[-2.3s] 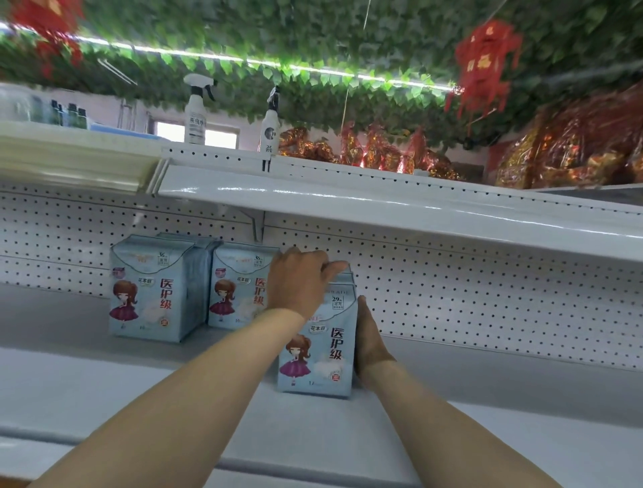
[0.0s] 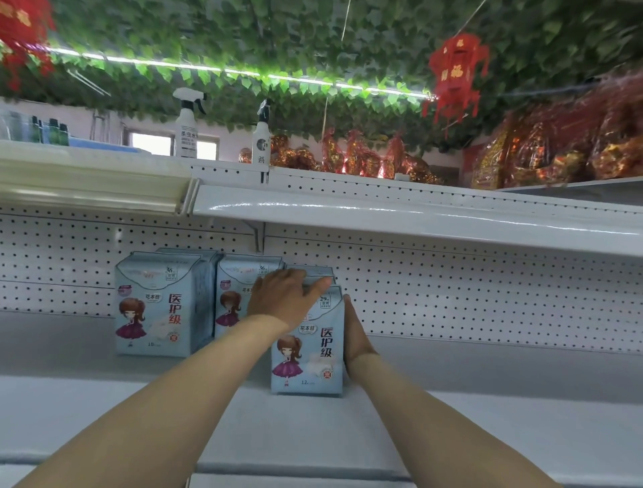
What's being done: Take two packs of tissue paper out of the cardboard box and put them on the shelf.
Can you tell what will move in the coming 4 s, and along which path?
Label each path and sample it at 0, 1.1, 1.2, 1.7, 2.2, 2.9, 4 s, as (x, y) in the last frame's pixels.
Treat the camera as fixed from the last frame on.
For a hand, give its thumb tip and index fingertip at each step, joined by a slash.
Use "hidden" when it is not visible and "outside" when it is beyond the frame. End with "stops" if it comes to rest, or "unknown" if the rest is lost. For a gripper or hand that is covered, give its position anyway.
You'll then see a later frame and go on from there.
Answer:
left hand: (326, 280)/(304, 280) (327, 274)/(312, 295) (329, 276)/(310, 291) (390, 312)/(374, 258) outside unknown
right hand: (347, 298)/(312, 314) (335, 286)/(339, 292) (344, 287)/(352, 291) (456, 335)/(471, 291) outside unknown

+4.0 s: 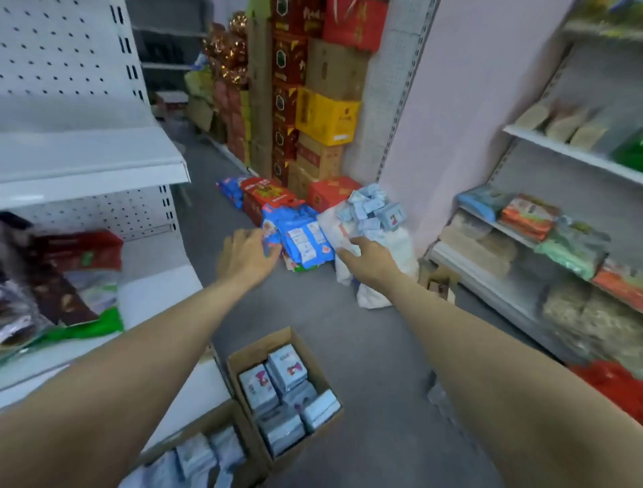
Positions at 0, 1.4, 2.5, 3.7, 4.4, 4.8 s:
large light blue tissue pack with cartoon girl: (282, 429) (282, 429) (276, 423) (275, 419) (268, 397) (247, 367)
large light blue tissue pack with cartoon girl: (320, 410) (313, 403) (305, 382) (309, 394) (312, 377) (302, 342)
left hand: (277, 245)/(263, 235) (285, 410)/(275, 449) (274, 414)/(277, 439) (276, 402)/(278, 419) (273, 385)/(272, 404) (259, 367)/(257, 379)
right hand: (338, 249)/(353, 242) (308, 397)/(330, 396) (312, 385)/(314, 385) (317, 395)/(320, 395) (321, 378)/(322, 379) (314, 344)/(312, 346)

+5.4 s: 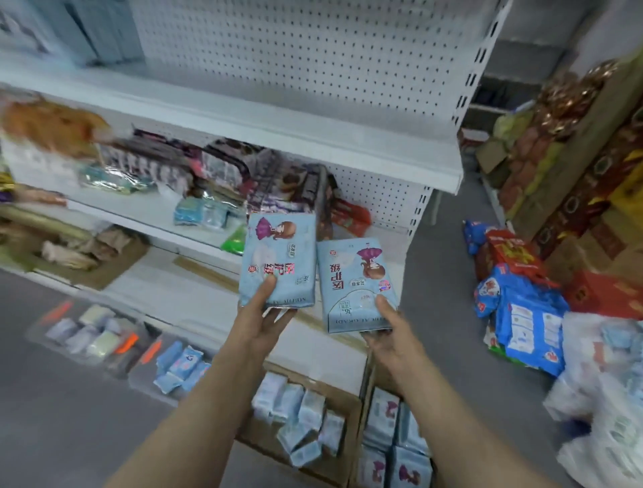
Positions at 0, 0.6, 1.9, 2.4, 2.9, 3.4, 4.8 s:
large light blue tissue pack with cartoon girl: (278, 259) (1, 94) outside outside outside outside outside
large light blue tissue pack with cartoon girl: (357, 284) (132, 106) (88, 61) (29, 39) stops
left hand: (277, 281)/(274, 277) outside/(18, 122) outside/(1, 41) outside outside outside outside
right hand: (372, 300)/(372, 297) (144, 122)/(155, 125) (93, 49)/(124, 71) outside outside outside outside

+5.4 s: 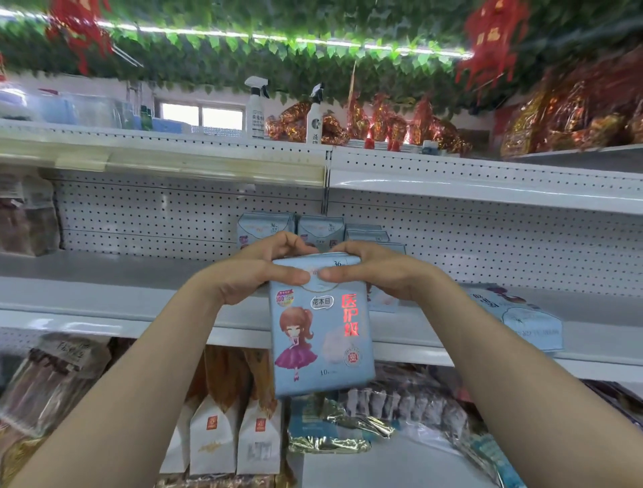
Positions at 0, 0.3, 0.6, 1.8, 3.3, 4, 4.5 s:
large light blue tissue pack with cartoon girl: (320, 325) (309, 291) (312, 265) (318, 259) (319, 253) (320, 246) (320, 246)
large light blue tissue pack with cartoon girl: (517, 317) (517, 317) (517, 317) (517, 317) (517, 317) (517, 317) (538, 328)
left hand: (306, 280)/(306, 258) (309, 257)/(306, 234) (307, 242)/(299, 215) (313, 245)/(310, 220) (315, 251)/(302, 211) (469, 267)/(445, 230) (507, 303)/(487, 326)
right hand: (322, 278)/(325, 264) (321, 266)/(329, 246) (314, 246)/(324, 220) (323, 244)/(328, 221) (328, 240)/(332, 210) (466, 258)/(472, 239) (530, 299)/(533, 305)

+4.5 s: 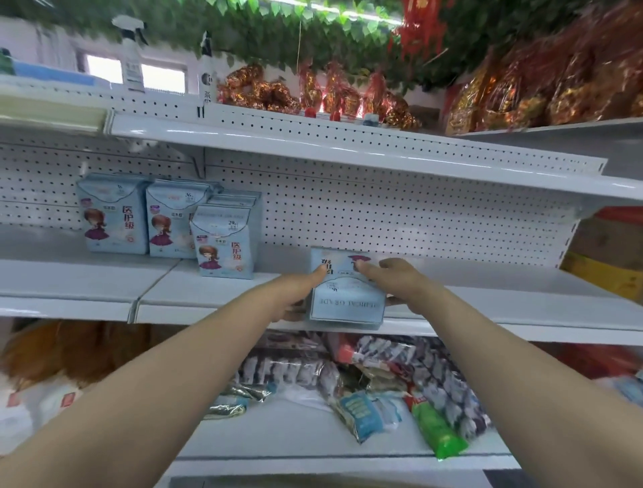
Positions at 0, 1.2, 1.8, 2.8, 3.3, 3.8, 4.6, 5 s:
large light blue tissue pack with cartoon girl: (346, 288) (132, 277) (85, 230) (88, 223) (83, 222) (82, 213) stops
small light blue tissue pack with cartoon girl: (223, 242) (223, 242) (223, 242) (223, 242) (223, 242) (223, 242) (262, 241) (290, 237)
left hand: (330, 265)/(323, 289) (107, 227)/(116, 225) (56, 213)/(73, 191) (74, 212)/(77, 194) (81, 205)/(77, 177) (142, 180)/(136, 155) (229, 197)/(225, 188) (250, 210)/(243, 191)
right hand: (355, 261)/(372, 267) (136, 269)/(152, 268) (84, 241)/(109, 221) (98, 233)/(118, 220) (97, 225)/(130, 211) (157, 192)/(173, 183) (266, 226)/(275, 215) (295, 219)/(303, 216)

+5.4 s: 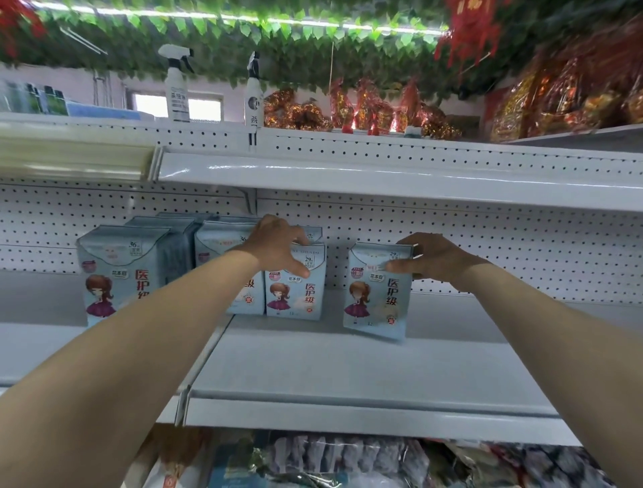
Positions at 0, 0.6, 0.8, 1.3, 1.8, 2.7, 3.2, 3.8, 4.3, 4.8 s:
small light blue tissue pack with cartoon girl: (378, 292) (351, 282) (343, 277) (314, 255) (304, 240) stops
small light blue tissue pack with cartoon girl: (295, 281) (287, 294) (278, 295) (283, 295) (285, 294) (287, 293) (286, 294) (284, 295) (274, 298) (274, 298)
left hand: (308, 274)/(307, 242) (290, 289)/(300, 245) (282, 289)/(292, 246) (287, 284)/(296, 245) (290, 281)/(295, 243) (291, 286)/(288, 231) (281, 293)/(286, 234) (282, 293)/(283, 227) (278, 271)/(275, 207) (318, 246)/(308, 221)
right hand: (386, 269)/(393, 255) (356, 261)/(369, 244) (344, 256)/(353, 241) (309, 249)/(317, 233) (305, 207)/(308, 235) (332, 237)/(317, 276) (301, 278)/(304, 243) (293, 294)/(307, 240) (304, 267)/(329, 219) (359, 254)/(390, 249)

